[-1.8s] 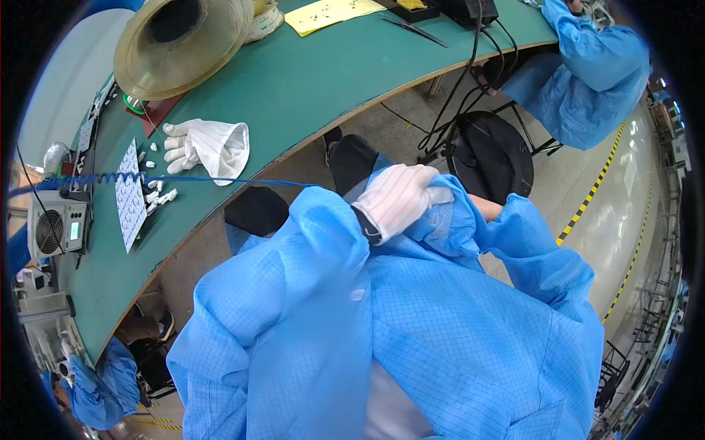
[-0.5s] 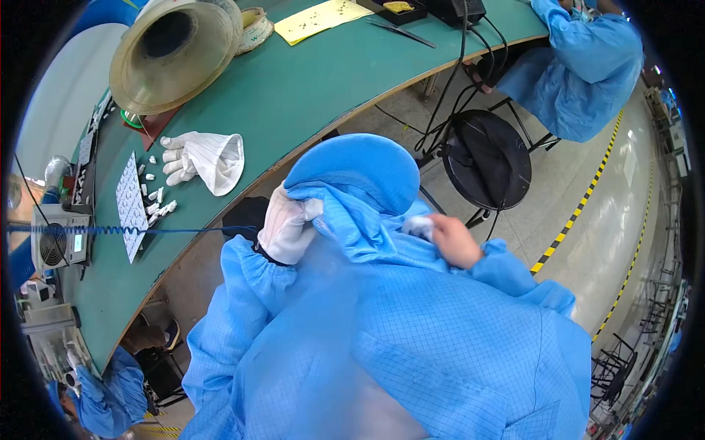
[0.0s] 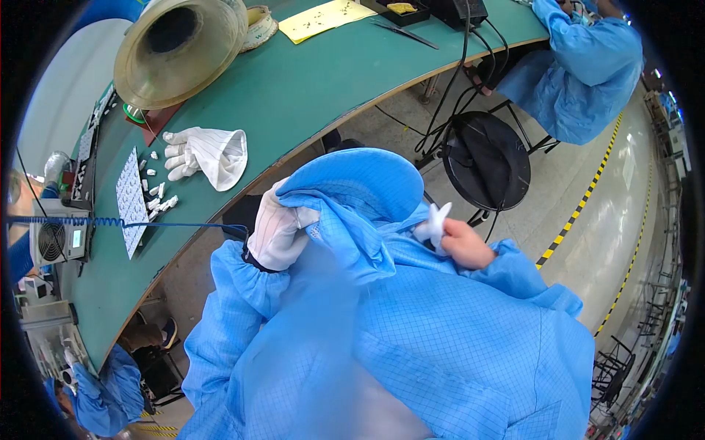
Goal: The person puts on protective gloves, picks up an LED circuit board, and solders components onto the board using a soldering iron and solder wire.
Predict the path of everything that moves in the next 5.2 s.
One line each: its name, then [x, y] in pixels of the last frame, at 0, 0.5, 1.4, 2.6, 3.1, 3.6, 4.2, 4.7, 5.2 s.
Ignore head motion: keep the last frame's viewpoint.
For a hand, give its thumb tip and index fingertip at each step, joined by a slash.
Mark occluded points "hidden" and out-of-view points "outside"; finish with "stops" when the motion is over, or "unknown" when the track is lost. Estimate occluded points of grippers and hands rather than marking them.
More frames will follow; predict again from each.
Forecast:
blue cloth cap: [352, 203] [364, 214] [358, 229] hidden [359, 210] [446, 227] hidden hidden hidden
small crumpled white wrapper: [434, 227] [421, 234] hidden hidden hidden hidden hidden hidden hidden
left hand: [318, 217]/[325, 195] [337, 228]/[332, 202] [326, 248]/[322, 206] [244, 223]/[235, 202] [344, 214]/[341, 191] [379, 229]/[380, 208] [404, 205]/[407, 201] [404, 214]/[397, 204] [392, 221]/[391, 212]
right hand: [437, 240]/[420, 226] [434, 238]/[428, 222] [396, 223]/[392, 214] [209, 240]/[206, 236] [392, 243]/[356, 180] [481, 242]/[437, 199] [413, 250]/[422, 222] [407, 263]/[398, 230] [403, 239]/[403, 217]

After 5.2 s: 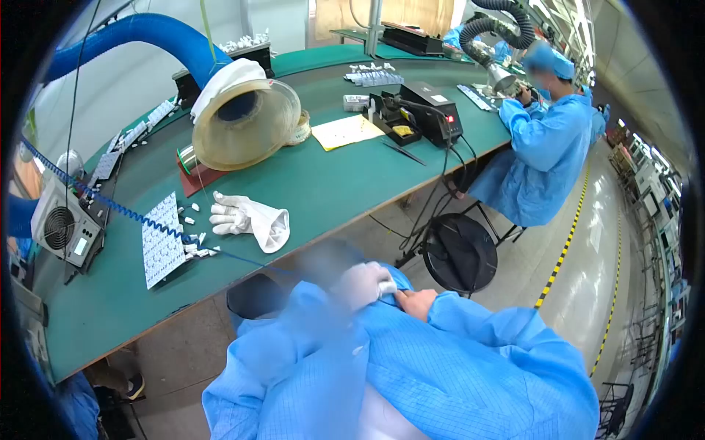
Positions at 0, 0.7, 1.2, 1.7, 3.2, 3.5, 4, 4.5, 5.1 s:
left hand: [392, 291]/[390, 285] [244, 182]/[196, 121] [225, 188]/[159, 121] [204, 251]/[166, 213] [253, 253]/[238, 231] [250, 250]/[235, 227] [220, 249]/[206, 230] [176, 243]/[156, 216] [166, 222]/[137, 193]
right hand: [397, 310]/[396, 294] [472, 234]/[463, 241] [426, 196]/[411, 202] [368, 175]/[350, 179] [227, 223]/[220, 199] [224, 219]/[221, 198] [220, 212]/[219, 199] [217, 204]/[218, 200] [215, 193]/[215, 201]

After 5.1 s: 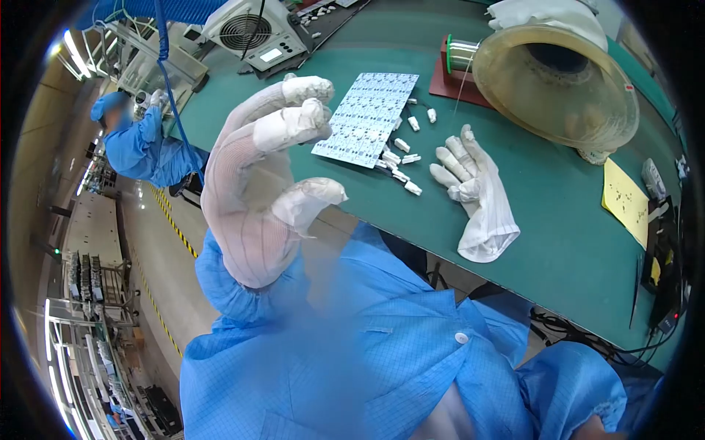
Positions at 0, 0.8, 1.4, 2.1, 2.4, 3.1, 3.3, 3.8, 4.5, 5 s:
white work glove: [480, 198] [480, 190] [513, 222] hidden hidden hidden hidden hidden hidden hidden
panel of white LED circuit strips: [367, 118] [367, 118] [367, 118] [367, 118] [354, 112] [310, 142] [314, 141] [334, 141] [326, 139] [321, 125]
left hand: [341, 200]/[310, 104] [483, 231]/[480, 218] [509, 301]/[525, 295] [347, 146]/[324, 118] [331, 146]/[314, 128] [277, 200]/[248, 188] [279, 196]/[249, 184] [248, 115]/[243, 90] [313, 74]/[323, 66] [313, 70]/[317, 54]
right hand: [467, 130]/[460, 129] [497, 259]/[497, 246] [503, 217]/[502, 177] [559, 223]/[541, 203] [433, 194]/[432, 172] [342, 108]/[355, 107] [347, 107]/[356, 103] [359, 98]/[359, 90] [323, 80]/[337, 82] [320, 55]/[329, 49]

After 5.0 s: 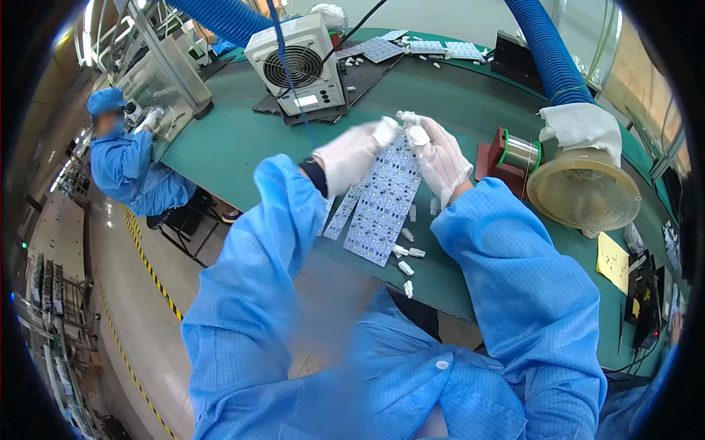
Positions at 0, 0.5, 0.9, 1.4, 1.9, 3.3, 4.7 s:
panel of white LED circuit strips: [380, 200] [386, 215] [388, 201] [335, 179] [331, 178] [331, 178] [364, 168]
left hand: [398, 144]/[394, 125] [423, 161]/[409, 158] [433, 216]/[422, 175] [338, 196]/[337, 152] [436, 249]/[435, 209] [542, 308]/[548, 299] [373, 190]/[352, 173]
right hand: [407, 129]/[406, 122] [423, 140]/[422, 143] [458, 173]/[462, 145] [589, 348]/[592, 321] [592, 309]/[585, 302] [552, 340]/[572, 315] [566, 338]/[584, 316]

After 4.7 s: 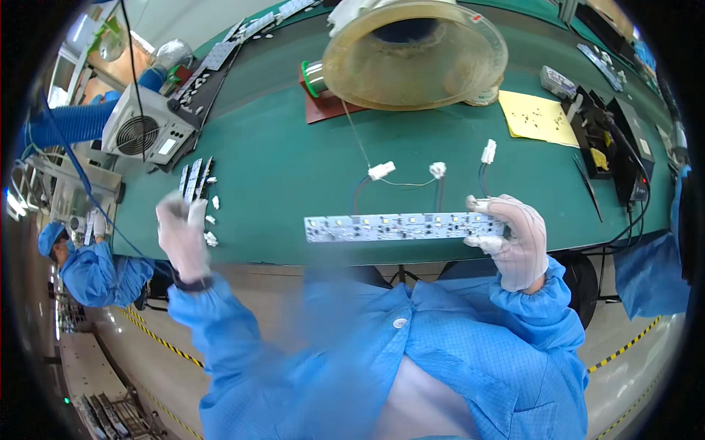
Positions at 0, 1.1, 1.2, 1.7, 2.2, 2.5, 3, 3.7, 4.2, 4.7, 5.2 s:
panel of white LED circuit strips: [195, 185] [168, 224] stops
left hand: [195, 203]/[179, 199] [323, 260]/[279, 215] [358, 257]/[310, 194] [361, 246]/[322, 213] [340, 268]/[325, 217] [355, 249]/[355, 226] [345, 242]/[333, 185] [332, 258]/[305, 215] [341, 266]/[309, 225] [345, 270]/[319, 233] [322, 251]/[305, 222]
right hand: [465, 245]/[482, 207] [464, 235]/[474, 200] [465, 235]/[474, 200] [458, 248]/[473, 204] [458, 249]/[470, 208] [460, 252]/[467, 211] [455, 257]/[462, 216] [457, 248]/[471, 206] [456, 249]/[469, 204] [453, 242]/[467, 202] [457, 246]/[468, 203]

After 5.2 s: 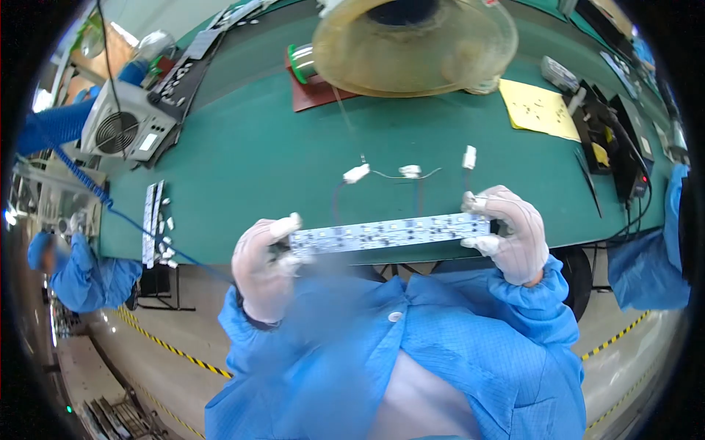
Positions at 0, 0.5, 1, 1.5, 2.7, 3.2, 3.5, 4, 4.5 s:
LED circuit strip with three wired connectors: [390, 233] [394, 231] [395, 229] [398, 235] [428, 238] [425, 241] [381, 211] [296, 185] [316, 189]
left hand: [314, 254]/[295, 223] [317, 252]/[291, 217] [318, 252]/[296, 224] [325, 265]/[302, 237] [353, 245]/[334, 190] [320, 238]/[379, 209] [312, 261]/[326, 213] [251, 223]/[273, 199] [292, 236]/[296, 214]
right hand: [461, 247]/[473, 202] [467, 246]/[468, 203] [469, 239]/[474, 210] [472, 240]/[477, 205] [511, 239]/[511, 203] [501, 242]/[500, 189] [497, 185]/[503, 159] [423, 180]/[412, 172] [568, 163]/[571, 138]

